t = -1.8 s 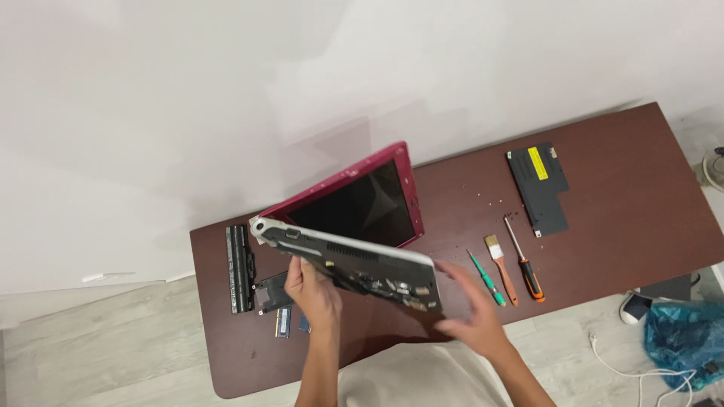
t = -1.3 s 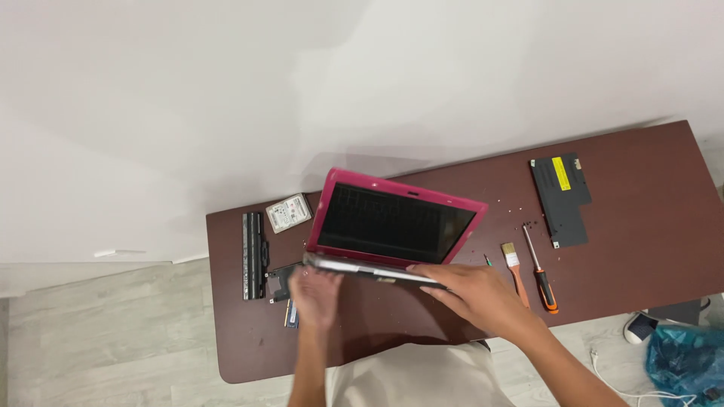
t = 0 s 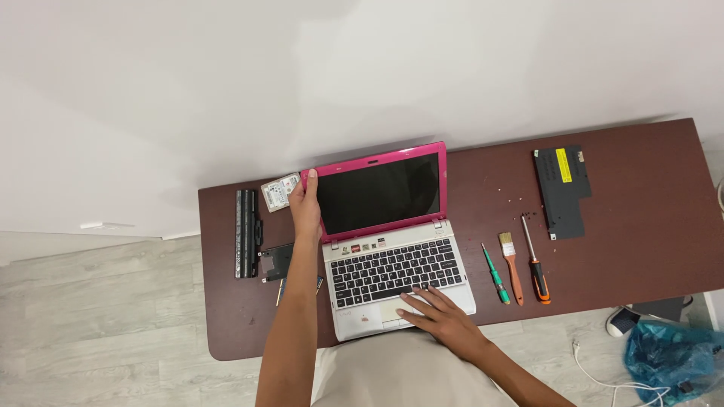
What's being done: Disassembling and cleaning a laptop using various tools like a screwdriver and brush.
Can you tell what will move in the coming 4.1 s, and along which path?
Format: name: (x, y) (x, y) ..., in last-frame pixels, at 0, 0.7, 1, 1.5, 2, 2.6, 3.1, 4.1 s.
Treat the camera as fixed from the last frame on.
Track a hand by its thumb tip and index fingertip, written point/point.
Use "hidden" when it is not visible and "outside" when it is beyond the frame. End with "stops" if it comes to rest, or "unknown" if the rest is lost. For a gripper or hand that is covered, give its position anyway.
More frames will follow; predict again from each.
left hand: (312, 172)/(310, 196) (319, 173)/(318, 168) (323, 181)/(324, 167) (310, 190)/(307, 168) (321, 191)/(316, 174) (315, 191)/(315, 176) (318, 200)/(320, 185) (304, 190)/(309, 177)
right hand: (433, 315)/(399, 312) (436, 278)/(432, 258) (447, 177)/(457, 154) (447, 180)/(454, 169) (434, 175)/(438, 167) (385, 183)/(387, 173) (387, 189)/(388, 180) (353, 190)/(356, 179)

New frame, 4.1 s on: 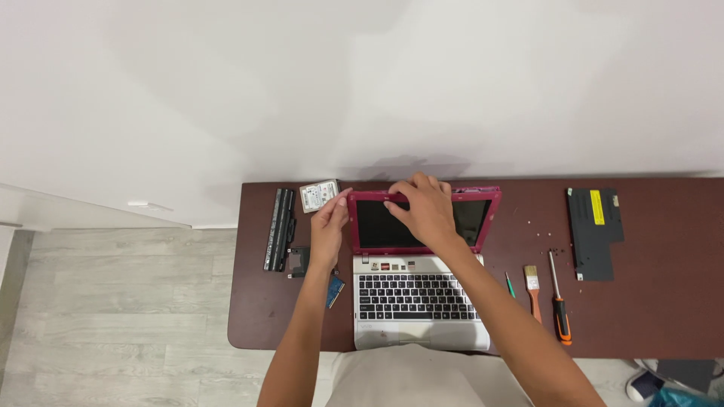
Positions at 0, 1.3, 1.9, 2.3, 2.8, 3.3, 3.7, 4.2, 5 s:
orange-handled paintbrush: (534, 294) (534, 294) (534, 294) (534, 294) (561, 296) (575, 272) (575, 218) (563, 202) (570, 207)
left hand: (345, 200)/(350, 188) (342, 228)/(331, 211) (406, 260)/(415, 244) (436, 254)/(438, 238) (436, 275)/(445, 257) (439, 278)/(442, 267) (438, 280)/(449, 268) stops
right hand: (390, 206)/(394, 196) (397, 242)/(389, 237) (480, 267)/(478, 252) (520, 327)/(534, 320) (539, 320)/(547, 324) (565, 307)/(562, 309) (554, 253)/(546, 243) (531, 235)/(519, 226) (522, 236)/(511, 227)

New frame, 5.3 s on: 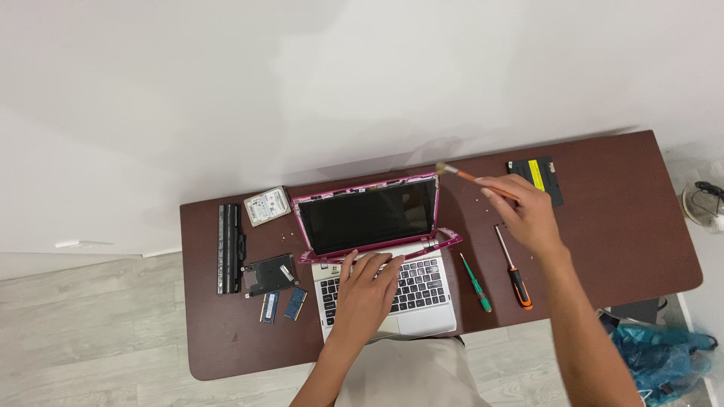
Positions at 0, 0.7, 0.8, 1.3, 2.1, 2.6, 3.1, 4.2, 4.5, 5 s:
orange-handled paintbrush: (477, 181) (312, 225) (312, 222) (354, 208) (459, 196) (330, 259) (308, 235) (406, 194) (441, 190) (474, 193)
left hand: (396, 274)/(401, 258) (400, 289)/(397, 278) (399, 289)/(397, 280) (400, 283)/(399, 265) (400, 287)/(400, 262) (404, 295)/(399, 280) (404, 296)/(396, 279) (405, 291)/(401, 261) stops
right hand: (485, 193)/(477, 182) (333, 238)/(315, 224) (329, 234)/(312, 220) (375, 221)/(358, 207) (476, 208)/(464, 194) (343, 259)/(327, 257) (316, 235)/(307, 230) (427, 200)/(415, 188) (460, 196)/(449, 183) (492, 206)/(485, 190)

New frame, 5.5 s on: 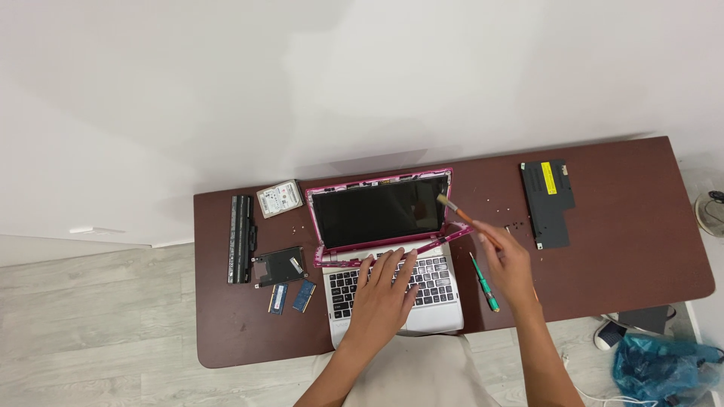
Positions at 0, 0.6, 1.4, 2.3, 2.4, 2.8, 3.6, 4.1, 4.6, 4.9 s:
orange-handled paintbrush: (469, 220) (509, 264) (501, 264) (505, 270) stops
left hand: (417, 284)/(414, 254) (416, 280)/(414, 251) (403, 234)/(405, 207) (313, 193)/(312, 185) (313, 193)/(313, 186) (318, 189)/(320, 183) (355, 189)/(353, 185) (373, 185)/(375, 181) (347, 186)/(346, 182) (316, 191)/(316, 184)
right hand: (482, 239)/(474, 222) (515, 277)/(517, 268) (497, 264)/(502, 255) (447, 172)/(446, 163) (446, 172)/(445, 163) (445, 171)/(443, 165) (391, 181)/(385, 180) (386, 183)/(380, 182) (428, 177)/(426, 172) (455, 180)/(450, 172)

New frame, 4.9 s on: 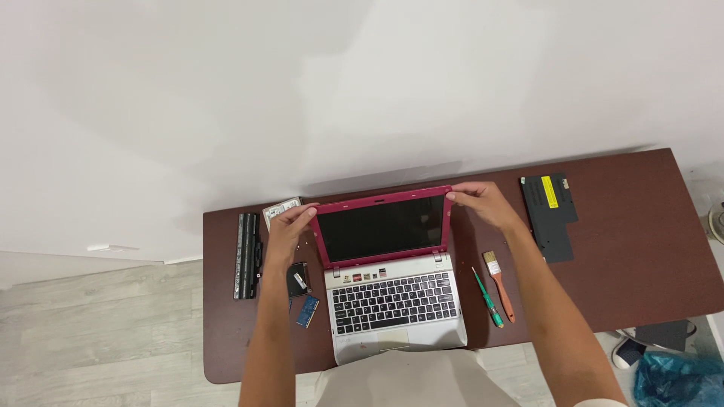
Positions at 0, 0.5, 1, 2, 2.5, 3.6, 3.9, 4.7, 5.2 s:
black and orange screwdriver: (504, 269) (504, 269) (504, 269) (504, 269) (504, 269) (504, 269) (504, 269) (535, 284) (563, 277)
left hand: (315, 210)/(315, 203) (314, 214)/(311, 208) (316, 224)/(316, 222) (324, 244)/(325, 237) (324, 246)/(325, 243) (330, 268)/(330, 263) (334, 267)/(332, 259) (318, 242)/(318, 243) (324, 237)/(326, 244)
right hand: (451, 197)/(446, 189) (448, 198)/(446, 191) (448, 214)/(447, 207) (446, 229)/(445, 220) (448, 232)/(447, 225) (446, 251)/(445, 247) (445, 251)/(444, 246) (525, 306)/(538, 301) (546, 287)/(549, 285)

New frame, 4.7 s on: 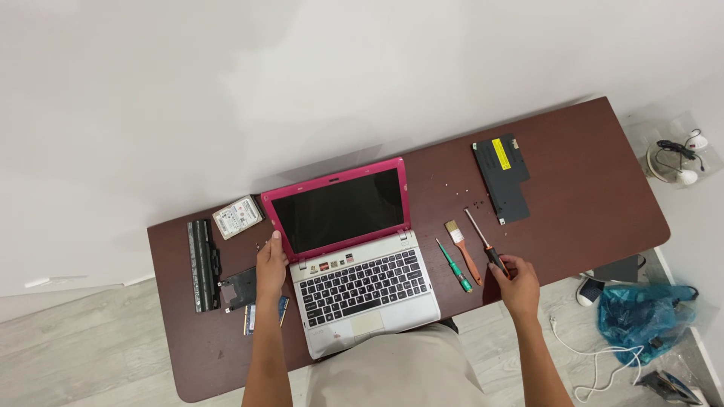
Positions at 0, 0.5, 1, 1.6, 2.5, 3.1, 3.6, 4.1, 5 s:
pink and silver laptop: (352, 249) (353, 254) (360, 274) (368, 279) (372, 273) stops
black and orange screwdriver: (488, 246) (508, 235) (518, 232) (513, 237) (516, 240) (528, 239) (454, 251) (457, 251) (443, 268)
left hand: (277, 237)/(279, 237) (282, 230)/(287, 237) (293, 243)/(295, 255) (299, 256)/(299, 279) (468, 211)/(471, 209) (469, 198)/(475, 200) (408, 225)/(409, 216) (400, 226)/(398, 217) (386, 206)/(386, 205)
right hand: (490, 266)/(502, 260) (507, 245)/(509, 243) (504, 244)/(503, 241) (507, 259)/(499, 258) (486, 272)/(474, 272) (495, 277)/(488, 278) (453, 277)/(446, 278) (454, 280)/(449, 274) (445, 258)/(436, 247)

